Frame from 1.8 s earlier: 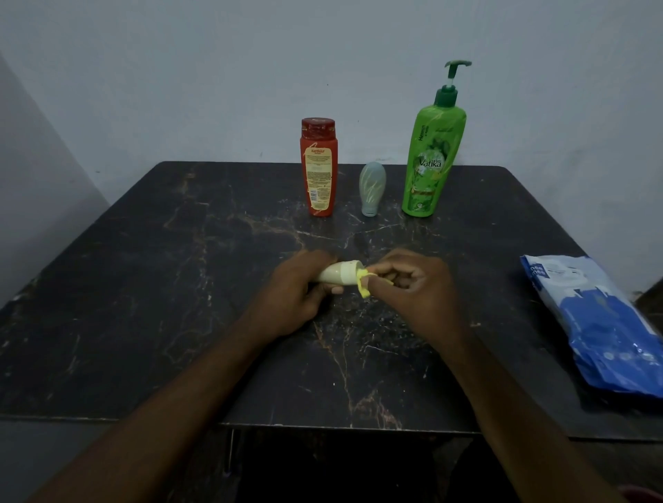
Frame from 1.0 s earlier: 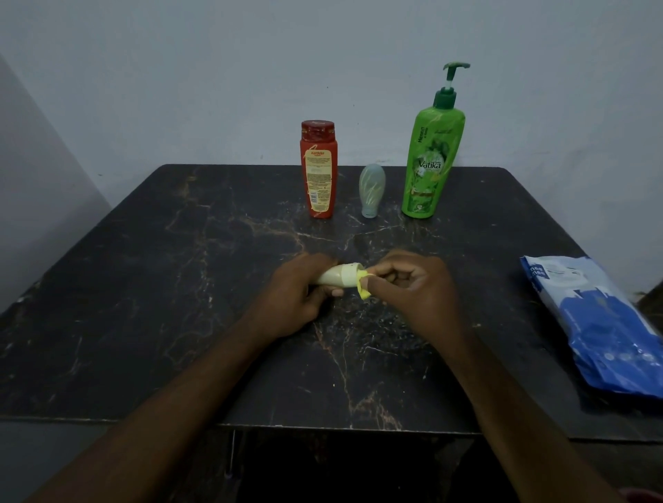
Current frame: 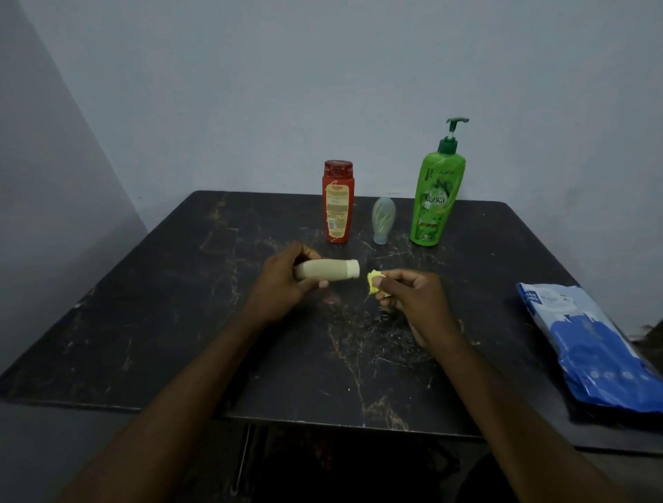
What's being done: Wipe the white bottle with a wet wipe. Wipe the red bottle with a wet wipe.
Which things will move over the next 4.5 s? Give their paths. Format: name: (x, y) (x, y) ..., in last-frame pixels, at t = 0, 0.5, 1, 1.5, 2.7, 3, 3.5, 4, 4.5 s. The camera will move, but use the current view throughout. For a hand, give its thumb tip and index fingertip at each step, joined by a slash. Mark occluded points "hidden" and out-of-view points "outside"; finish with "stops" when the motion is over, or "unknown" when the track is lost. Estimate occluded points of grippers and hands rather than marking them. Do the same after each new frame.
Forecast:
small white bottle: (326, 270) (294, 226) (295, 216) stops
red shampoo bottle: (338, 202) (338, 202) (338, 202) (338, 202) (381, 310) (389, 324) stops
yellow wet wipe: (374, 281) (352, 257) (356, 256) (356, 257) (444, 317) (460, 327) (452, 327) (366, 348) (431, 333)
left hand: (327, 283)/(319, 261) (292, 226)/(293, 209) (291, 216)/(295, 197) (310, 206)/(300, 166) (342, 300)/(337, 281) (353, 344)/(342, 298) (353, 352)/(346, 304) stops
right hand: (377, 279)/(375, 275) (354, 256)/(354, 254) (358, 253)/(357, 252) (357, 254)/(356, 253) (447, 316)/(448, 308) (462, 326)/(464, 318) (452, 331)/(456, 328) (364, 350)/(366, 338) (432, 332)/(434, 321)

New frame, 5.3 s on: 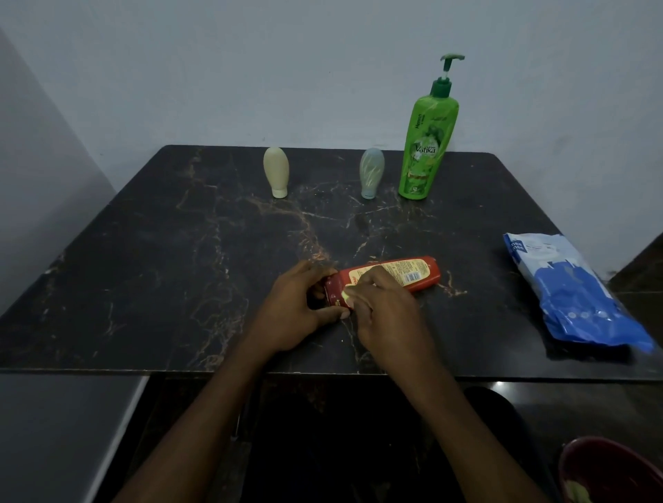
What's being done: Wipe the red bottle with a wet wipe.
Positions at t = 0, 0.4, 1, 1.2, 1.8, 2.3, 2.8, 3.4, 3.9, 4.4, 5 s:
yellow wet wipe: (349, 296) (356, 288) (366, 289) (391, 288) (376, 286) (421, 268) (423, 265) (345, 287) (355, 284) (401, 275) (450, 283)
right hand: (351, 301)/(347, 292) (359, 294)/(356, 287) (369, 291)/(365, 278) (390, 285)/(388, 271) (379, 286)/(376, 269) (425, 266)/(423, 250) (427, 265)/(426, 248) (346, 303)/(341, 278) (363, 291)/(358, 274) (406, 273)/(404, 262) (445, 285)/(450, 272)

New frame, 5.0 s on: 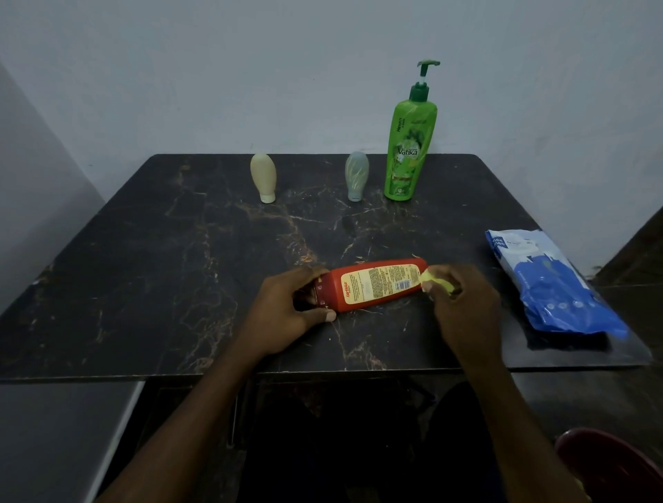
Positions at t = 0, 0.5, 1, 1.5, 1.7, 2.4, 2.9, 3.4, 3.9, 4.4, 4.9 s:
yellow wet wipe: (434, 280) (388, 270) (346, 277) (404, 270) (358, 279) (412, 285) (339, 300) (422, 277) (342, 298) (419, 275) (425, 265)
left hand: (333, 312)/(330, 265) (321, 306)/(324, 277) (332, 306)/(326, 280) (332, 306)/(325, 279) (331, 308)/(325, 280) (340, 310)/(331, 276) (337, 313)/(329, 269) stops
right hand: (429, 282)/(434, 269) (388, 268)/(384, 257) (351, 288)/(343, 269) (405, 267)/(398, 257) (362, 284)/(356, 271) (408, 281)/(408, 270) (345, 302)/(340, 299) (421, 275)/(423, 269) (342, 301)/(339, 287) (417, 273)/(420, 269) (425, 263)/(429, 270)

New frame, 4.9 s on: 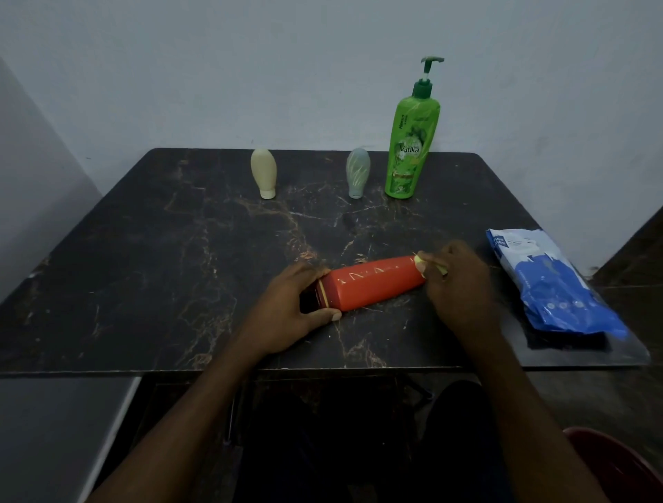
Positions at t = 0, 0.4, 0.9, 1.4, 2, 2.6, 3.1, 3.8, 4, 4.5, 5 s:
yellow wet wipe: (426, 263) (414, 268) (423, 264) (414, 271) (370, 280) (337, 291) (332, 278) (338, 278) (386, 271) (412, 285) (391, 281)
left hand: (340, 311)/(329, 265) (341, 310)/(330, 265) (342, 311)/(331, 267) (343, 315)/(331, 276) (343, 317)/(330, 279) (341, 311)/(330, 278) (334, 308)/(330, 281) (333, 308)/(324, 281) (332, 307)/(325, 279) (327, 306)/(332, 283) (333, 307)/(333, 280)
right hand: (426, 261)/(430, 268) (414, 263)/(414, 266) (422, 258)/(421, 255) (415, 264)/(418, 262) (368, 279)/(365, 268) (346, 297)/(337, 283) (337, 303)/(332, 274) (339, 294)/(338, 274) (393, 277)/(386, 263) (411, 282)/(410, 270) (393, 286)/(388, 272)

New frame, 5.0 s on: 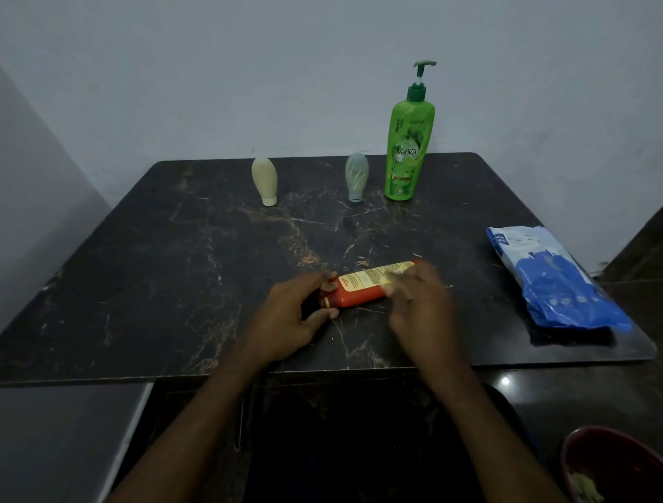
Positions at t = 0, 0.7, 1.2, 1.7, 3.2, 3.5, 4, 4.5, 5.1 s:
red shampoo bottle: (371, 284) (323, 262) (327, 265) (330, 278) stops
yellow wet wipe: (392, 283) (381, 291) (412, 282) (371, 284) (357, 265) (373, 276) (366, 255) (376, 266) (367, 272)
left hand: (335, 311)/(334, 284) (314, 232)/(295, 230) (348, 285)/(334, 231) (355, 293)/(335, 258) (355, 298)/(335, 259) (357, 296)/(332, 258) (357, 294)/(328, 265) (349, 289)/(333, 272) (359, 291)/(341, 260)
right hand: (393, 288)/(388, 274) (375, 286)/(374, 279) (402, 279)/(403, 269) (378, 288)/(371, 281) (359, 258)/(357, 256) (369, 274)/(368, 267) (366, 255)/(362, 242) (375, 262)/(373, 257) (372, 270)/(373, 263)

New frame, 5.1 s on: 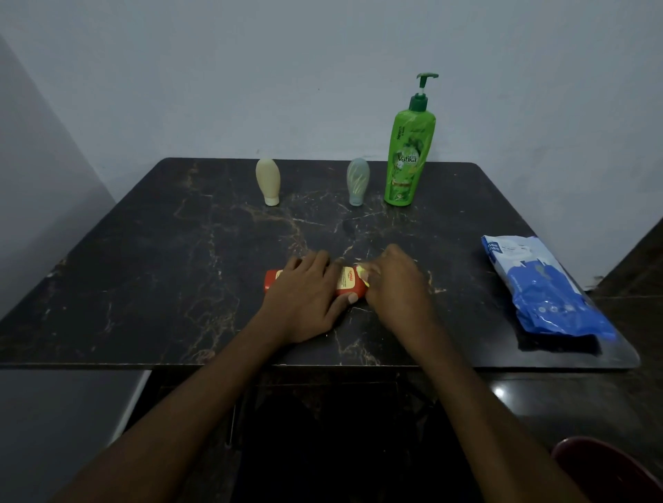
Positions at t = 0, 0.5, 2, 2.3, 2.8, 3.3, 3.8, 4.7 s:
yellow wet wipe: (363, 273) (361, 291) (384, 258) (361, 266) (366, 262) (357, 264) (363, 257) (350, 270)
left hand: (354, 291)/(339, 260) (356, 297)/(336, 260) (340, 279)/(320, 268) (333, 279)/(318, 256) (339, 281)/(322, 261) stops
right hand: (367, 271)/(369, 264) (367, 289)/(361, 288) (390, 253)/(389, 242) (366, 263)/(365, 254) (368, 258)/(366, 251) (360, 264)/(356, 249) (365, 251)/(361, 245) (355, 269)/(351, 254)

